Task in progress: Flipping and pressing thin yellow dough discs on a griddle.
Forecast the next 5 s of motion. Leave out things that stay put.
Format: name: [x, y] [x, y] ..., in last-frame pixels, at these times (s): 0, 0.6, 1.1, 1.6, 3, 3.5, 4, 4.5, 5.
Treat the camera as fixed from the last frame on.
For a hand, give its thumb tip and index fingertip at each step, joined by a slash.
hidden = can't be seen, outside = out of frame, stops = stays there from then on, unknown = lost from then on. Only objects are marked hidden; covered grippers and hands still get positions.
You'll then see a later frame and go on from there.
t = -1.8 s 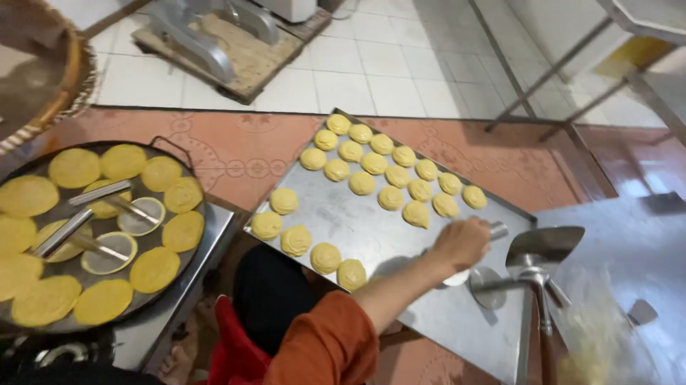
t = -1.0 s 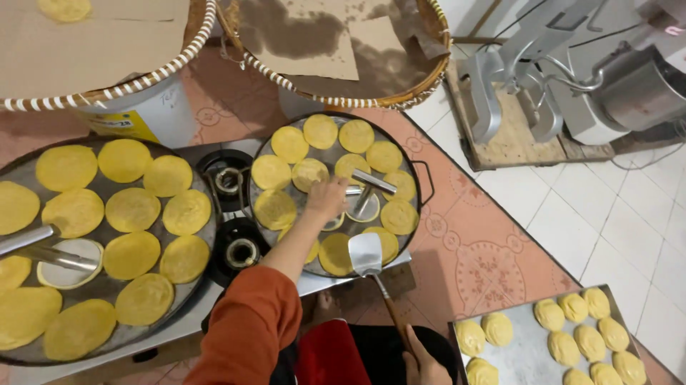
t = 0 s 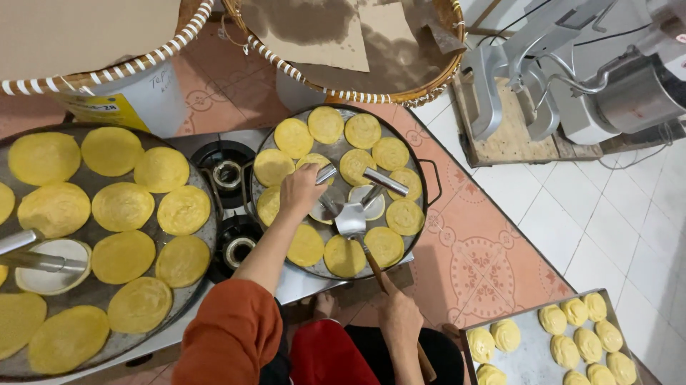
metal spatula with wooden handle: [375, 269] [380, 268] [376, 268] [372, 293] [573, 130] [573, 130] [426, 347] [336, 233] [163, 278]
steel T-handled dough press: [322, 192] [306, 184] [262, 187] [261, 195] hidden hidden hidden hidden hidden
steel T-handled dough press: [30, 259] [30, 259] [30, 259] [30, 259] [30, 259] [30, 259] [30, 259] [30, 259] [71, 252]
yellow dough disc: [324, 212] [324, 212] [327, 213] [341, 216] stops
left hand: [326, 182]/[320, 170] [309, 173]/[295, 171] [244, 180]/[234, 204] [247, 181]/[242, 201] outside unknown
right hand: [382, 295]/[384, 272] [402, 282]/[390, 266] [388, 260]/[388, 260] [392, 313]/[386, 286] unknown

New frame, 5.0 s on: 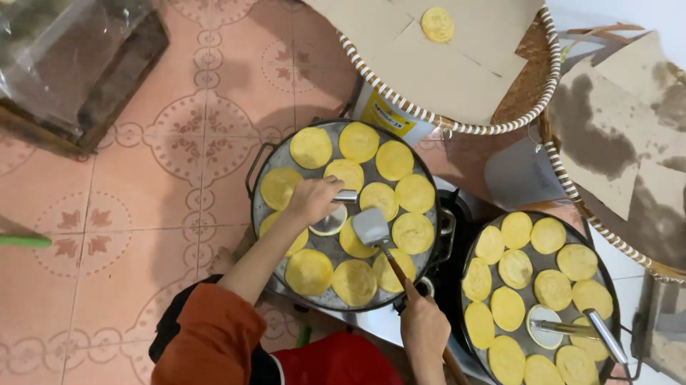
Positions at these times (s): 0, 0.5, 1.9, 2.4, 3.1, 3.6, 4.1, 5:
metal spatula with wooden handle: [399, 273] [389, 261] [408, 234] [401, 238] [364, 250] [353, 251] [345, 251] [367, 232]
steel T-handled dough press: [330, 206] [332, 202] [250, 173] [242, 163] [245, 163] [246, 168] stops
yellow dough disc: [344, 176] [344, 176] [344, 176] [344, 176] [344, 176] [344, 176] [344, 176] [435, 0]
left hand: [338, 205]/[339, 191] [334, 198]/[332, 188] [231, 171]/[217, 176] [221, 160]/[208, 162] [226, 157]/[212, 160] [227, 164]/[215, 161] [229, 167]/[218, 166] [228, 169]/[219, 169]
right hand: [411, 302]/[409, 279] [409, 297]/[404, 274] [423, 242]/[417, 237] [428, 250]/[415, 236] [390, 300]/[391, 280] [379, 273]/[384, 260] [372, 263]/[374, 265] [398, 242]/[395, 236]

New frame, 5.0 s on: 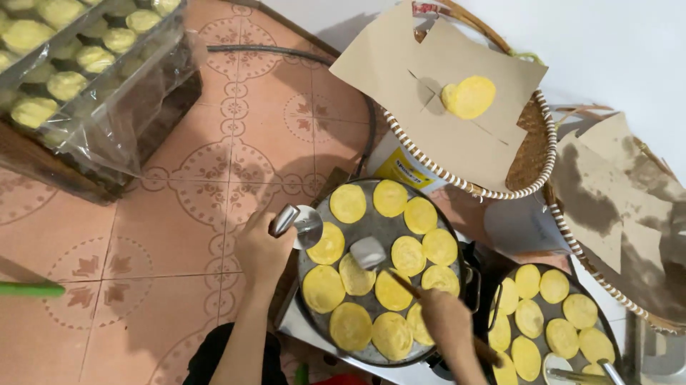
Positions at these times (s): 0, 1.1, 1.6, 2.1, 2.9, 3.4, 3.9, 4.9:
metal spatula with wooden handle: [405, 284] [415, 276] [402, 256] [422, 258] [417, 283] [435, 260] [440, 263] [414, 288]
yellow dough disc: [390, 198] [390, 198] [382, 192] [372, 194] stops
yellow dough disc: [420, 215] [420, 215] [420, 215] [420, 215] [420, 215] [436, 196] [409, 201] [406, 203]
yellow dough disc: [473, 96] [449, 101] stops
yellow dough disc: [408, 256] [408, 256] [408, 256] [408, 256] [408, 256] [408, 256] [408, 256] [389, 231]
right hand: [429, 293]/[424, 287] [427, 299]/[431, 289] [404, 305]/[406, 279] [444, 299]/[439, 277] [437, 303]/[435, 300] [427, 304]/[434, 284] [459, 306]/[451, 283] [433, 320]/[433, 317]

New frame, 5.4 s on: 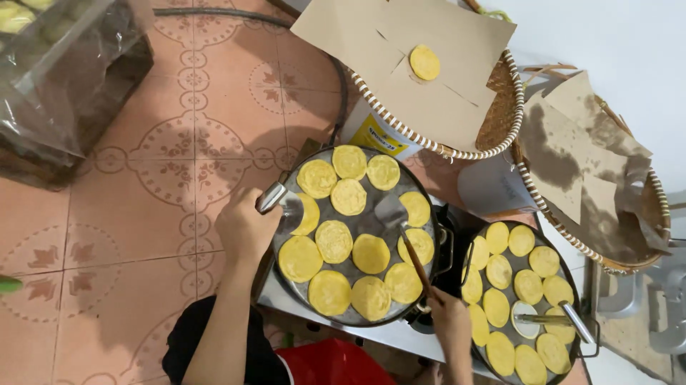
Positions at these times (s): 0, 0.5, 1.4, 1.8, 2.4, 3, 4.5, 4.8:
metal spatula with wooden handle: [414, 257] [429, 214] [403, 266] [414, 266] [406, 271] [444, 280] [407, 304] [410, 291]
yellow dough disc: [414, 209] [414, 209] [414, 209] [414, 209] [414, 209] [405, 209] [396, 209] [396, 209]
yellow dough disc: [416, 247] [416, 247] [416, 247] [416, 247] [416, 247] [416, 247] [374, 238] [387, 239]
yellow dough disc: [348, 197] [393, 142] [399, 54] stops
yellow dough disc: [371, 253] [371, 253] [387, 205] [366, 200] stops
right hand: [428, 300]/[432, 286] [447, 256]/[450, 243] [415, 304]/[417, 292] [423, 316]/[429, 299] [418, 301]/[416, 291] [445, 338]/[455, 323] [417, 375]/[428, 358] [427, 349]/[433, 330]

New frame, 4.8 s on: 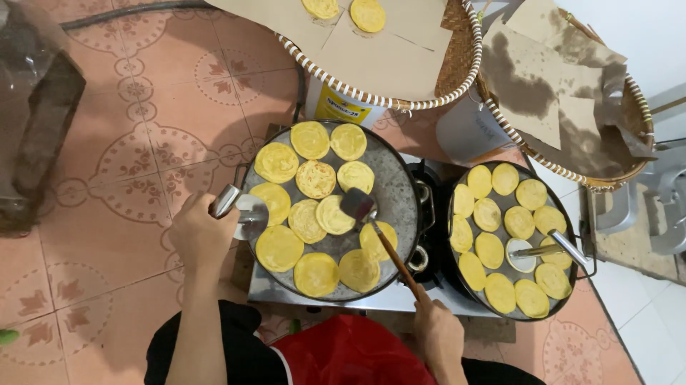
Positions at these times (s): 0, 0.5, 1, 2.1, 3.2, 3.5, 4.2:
metal spatula with wooden handle: [392, 255] [419, 239] [423, 231] [406, 270] [412, 293] [420, 276] [406, 287]
yellow dough disc: [355, 178] [366, 171] [376, 158] stops
yellow dough disc: [336, 214] [368, 196] stops
yellow dough disc: [378, 241] [378, 241] [378, 241] [350, 209] [345, 178] stops
yellow dough disc: [359, 271] [359, 271] [359, 271] [359, 271] [350, 256] [343, 221] [348, 238]
right hand: [418, 307]/[422, 287] [439, 284]/[442, 266] [450, 277]/[451, 259] [441, 304]/[442, 302] [477, 350]/[469, 330] [461, 328]/[461, 312] [436, 351]/[436, 335]

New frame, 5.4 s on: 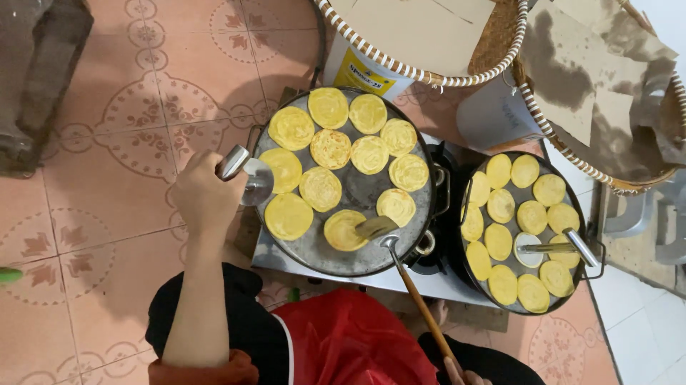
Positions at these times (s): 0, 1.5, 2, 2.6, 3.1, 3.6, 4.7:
metal spatula with wooden handle: [413, 291] [458, 268] [357, 266] [353, 271] [372, 258] [329, 237] [362, 270]
steel T-handled dough press: [245, 175] [242, 173] [233, 171] [231, 170] [228, 175] [228, 175] [236, 176]
yellow dough disc: [396, 206] [409, 215] stops
yellow dough disc: [346, 230] [387, 245] stops
yellow dough disc: [288, 215] [288, 215] [288, 215] [296, 225] [306, 240] [306, 240] [300, 224]
left hand: [238, 170]/[225, 168] [234, 169]/[219, 169] [222, 167]/[208, 165] [220, 168]/[207, 167] [217, 172]/[204, 169] [218, 175]/[204, 172] [227, 172]/[213, 170]
right hand: [449, 361]/[450, 344] [499, 333]/[496, 312] [416, 305]/[412, 297] [404, 334]/[395, 317] [425, 317]/[418, 294] [357, 281]/[350, 259] [431, 327]/[417, 305]

